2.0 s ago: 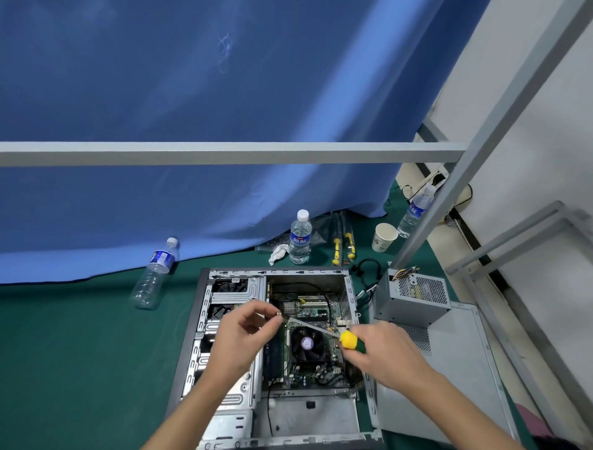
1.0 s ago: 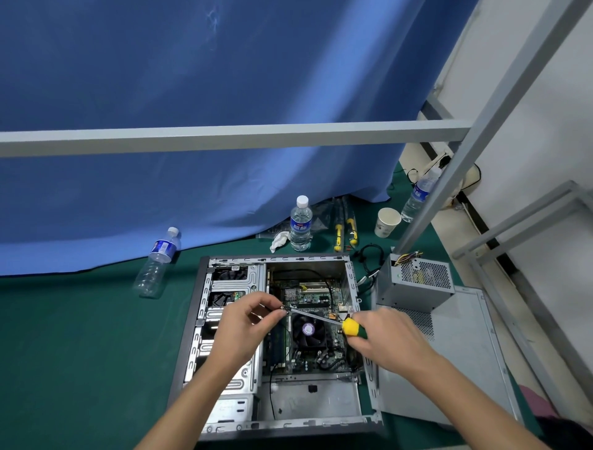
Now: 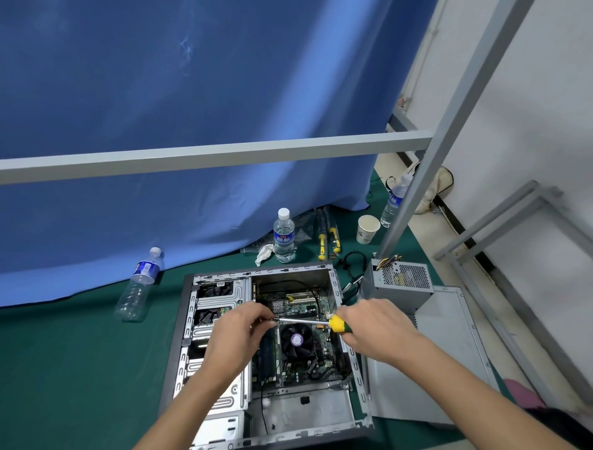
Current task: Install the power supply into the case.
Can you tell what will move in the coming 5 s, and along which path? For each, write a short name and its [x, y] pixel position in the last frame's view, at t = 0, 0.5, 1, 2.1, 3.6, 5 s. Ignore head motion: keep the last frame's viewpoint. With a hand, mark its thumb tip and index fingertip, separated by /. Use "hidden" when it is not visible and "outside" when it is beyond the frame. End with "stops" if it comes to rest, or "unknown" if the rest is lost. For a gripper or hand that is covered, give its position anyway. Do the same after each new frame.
yellow and green screwdriver: [335, 324] [324, 323] [313, 314] [310, 285] [284, 284] [267, 280]
left hand: [272, 319]/[270, 317] [265, 331]/[263, 324] [261, 314]/[261, 311] [278, 313]/[281, 310] [278, 293]/[274, 300] [215, 384]/[213, 300]
right hand: [346, 326]/[349, 325] [324, 334]/[340, 331] [334, 323]/[319, 306] [313, 283]/[320, 276] [282, 294]/[281, 282] [274, 273]/[266, 271]

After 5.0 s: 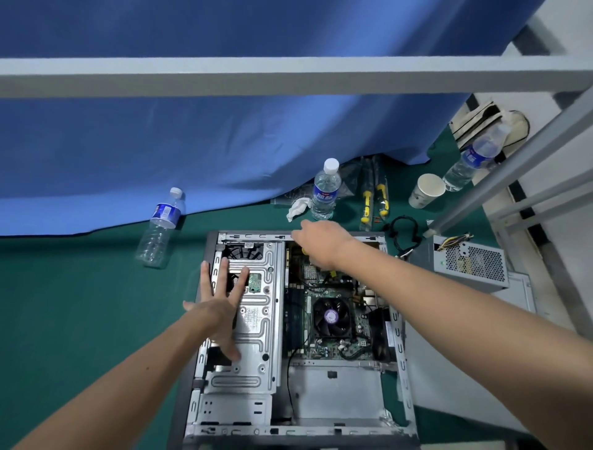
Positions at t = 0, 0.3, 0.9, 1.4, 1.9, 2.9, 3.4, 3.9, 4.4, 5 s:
right hand: [315, 244]/[305, 239] [304, 248]/[294, 233] [320, 245]/[304, 240] [320, 247]/[303, 244] [320, 252]/[301, 246] [322, 253]/[309, 248] [312, 254]/[296, 247] [319, 250]/[296, 241] [317, 254]/[300, 245] [330, 250]/[312, 244]

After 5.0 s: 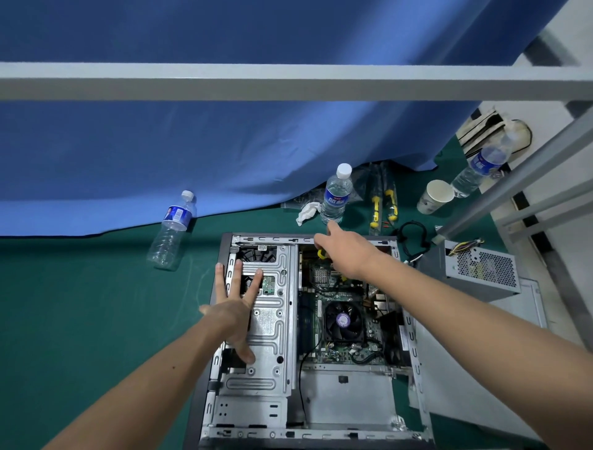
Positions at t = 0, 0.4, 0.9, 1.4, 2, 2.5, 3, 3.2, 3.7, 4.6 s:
right hand: [344, 252]/[326, 247] [337, 254]/[322, 242] [347, 255]/[333, 246] [335, 259]/[318, 246] [325, 250]/[328, 242] [319, 250]/[331, 245] [320, 249]/[329, 242] [334, 255]/[324, 247] [328, 251]/[329, 244] [336, 254]/[328, 246]

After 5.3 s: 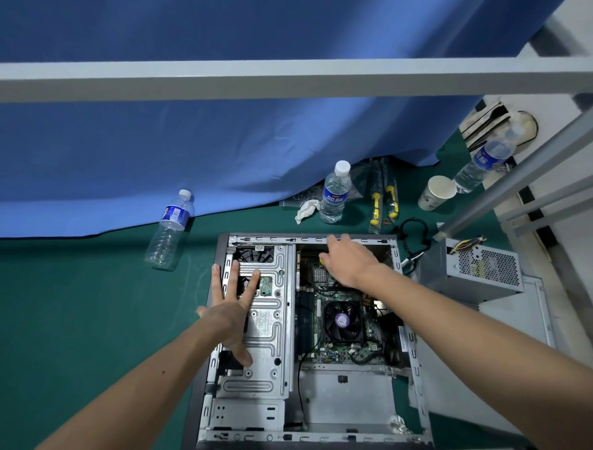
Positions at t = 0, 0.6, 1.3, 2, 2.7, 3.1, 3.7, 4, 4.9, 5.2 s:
yellow and green screwdriver: [322, 262] [322, 263] [322, 265] [339, 271] [387, 307] [440, 327] [427, 316] [352, 314] [250, 296] [252, 297]
left hand: [250, 368]/[253, 272] [250, 369]/[255, 272] [249, 369]/[255, 272] [249, 367]/[254, 273] [259, 351]/[261, 282] [308, 305]/[286, 272] [305, 311]/[288, 275] [321, 314]/[310, 296] [261, 323]/[242, 317] [296, 314]/[278, 293]
right hand: [326, 254]/[332, 248] [322, 250]/[320, 241] [323, 256]/[336, 252] [354, 263]/[357, 276] [394, 336]/[387, 332] [434, 343]/[429, 341] [425, 329]/[417, 327] [352, 326]/[355, 315] [398, 341]/[413, 308] [407, 337]/[409, 308]

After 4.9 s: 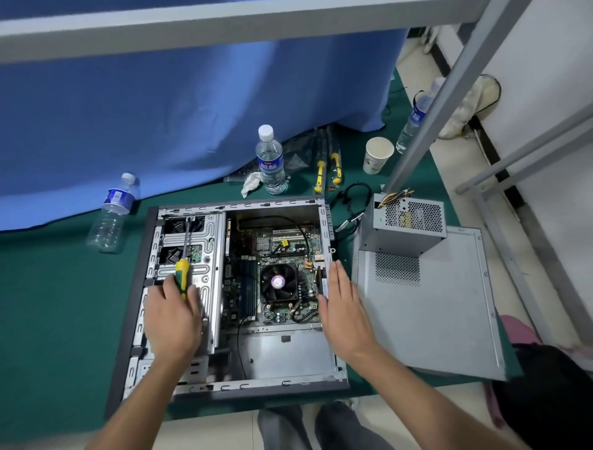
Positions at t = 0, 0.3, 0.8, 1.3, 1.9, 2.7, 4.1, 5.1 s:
thin silver screwdriver shaft: hidden hidden hidden hidden [341, 299] hidden [350, 265] [368, 259]
left hand: [188, 287]/[171, 284] [217, 274]/[201, 257] [236, 280]/[227, 244] [238, 284]/[233, 252] [239, 283]/[233, 255] [240, 282]/[233, 256] [241, 281]/[234, 259] [245, 281]/[237, 262]
right hand: [321, 292]/[335, 260] [327, 287]/[334, 261] [357, 319]/[359, 317] [353, 316]/[344, 315] [359, 312]/[350, 306] [361, 318]/[349, 316] [350, 276]/[348, 276] [338, 268]/[336, 265]

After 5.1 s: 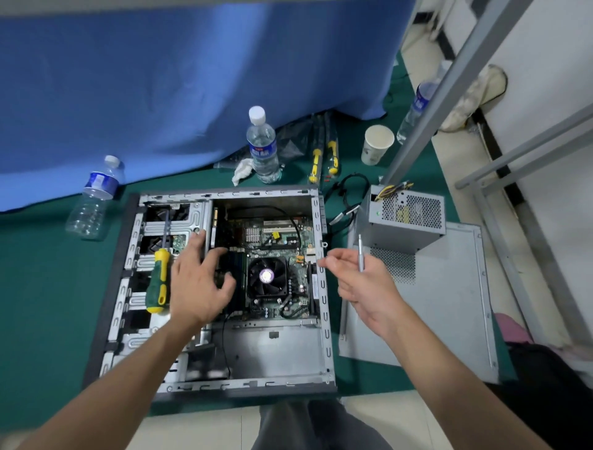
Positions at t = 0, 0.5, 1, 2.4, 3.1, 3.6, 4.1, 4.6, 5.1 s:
thin silver screwdriver shaft: [360, 255] [308, 272] [268, 285] [260, 326] [233, 321] hidden hidden hidden hidden
small metal screw: [318, 264] [275, 278] [221, 278] hidden hidden hidden hidden hidden hidden
left hand: [229, 274]/[223, 253] [271, 282]/[279, 271] [219, 289]/[221, 278] [232, 318]/[242, 311] [190, 293]/[183, 273] stops
right hand: [328, 263]/[326, 260] [278, 281]/[275, 285] [257, 275]/[246, 290] [236, 320]/[219, 301] [238, 320]/[229, 316] [227, 306]/[227, 312] [199, 312]/[194, 305] [208, 322]/[203, 314] [199, 315]/[200, 314]

